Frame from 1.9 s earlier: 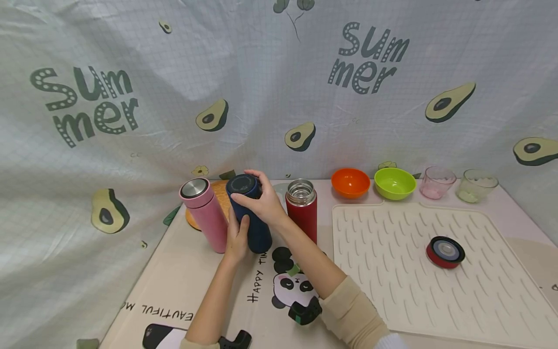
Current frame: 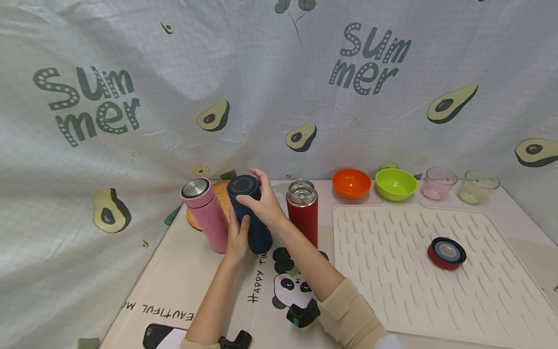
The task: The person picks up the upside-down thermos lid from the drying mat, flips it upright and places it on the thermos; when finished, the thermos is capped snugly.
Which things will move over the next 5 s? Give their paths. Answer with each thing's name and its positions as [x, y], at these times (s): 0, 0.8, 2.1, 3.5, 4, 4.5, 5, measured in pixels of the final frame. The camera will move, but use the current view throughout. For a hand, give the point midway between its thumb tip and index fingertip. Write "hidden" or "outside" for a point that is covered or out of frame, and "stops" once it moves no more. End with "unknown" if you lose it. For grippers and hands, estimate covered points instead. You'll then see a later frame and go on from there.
left hand: [240, 205] [240, 206] [239, 207] [239, 205] [238, 205] [239, 205] [225, 197]

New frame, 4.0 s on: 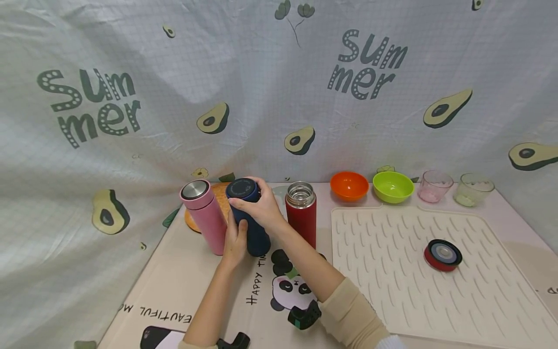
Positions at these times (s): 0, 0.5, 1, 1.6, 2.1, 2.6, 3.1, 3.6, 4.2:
red thermos lid with steel top: [443, 255] [443, 255] [443, 255] [443, 255] [443, 255] [439, 251] [434, 247] [383, 239] [339, 260]
left hand: [237, 207] [238, 206] [224, 198] [243, 224] [296, 262] [318, 270] [320, 263] [326, 256] [326, 259]
right hand: [235, 189] [237, 186] [239, 185] [308, 199] [388, 223] [427, 243] [424, 241] [373, 238] [330, 262]

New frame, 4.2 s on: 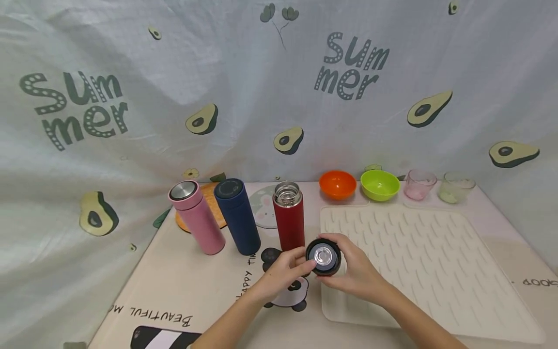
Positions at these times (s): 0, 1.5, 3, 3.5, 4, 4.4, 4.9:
red thermos lid with steel top: [323, 257] [314, 250] [285, 185] stops
left hand: [313, 256] [308, 249] [286, 206] stops
right hand: [315, 259] [306, 247] [283, 185] [280, 187] [280, 186] [279, 186] [283, 182]

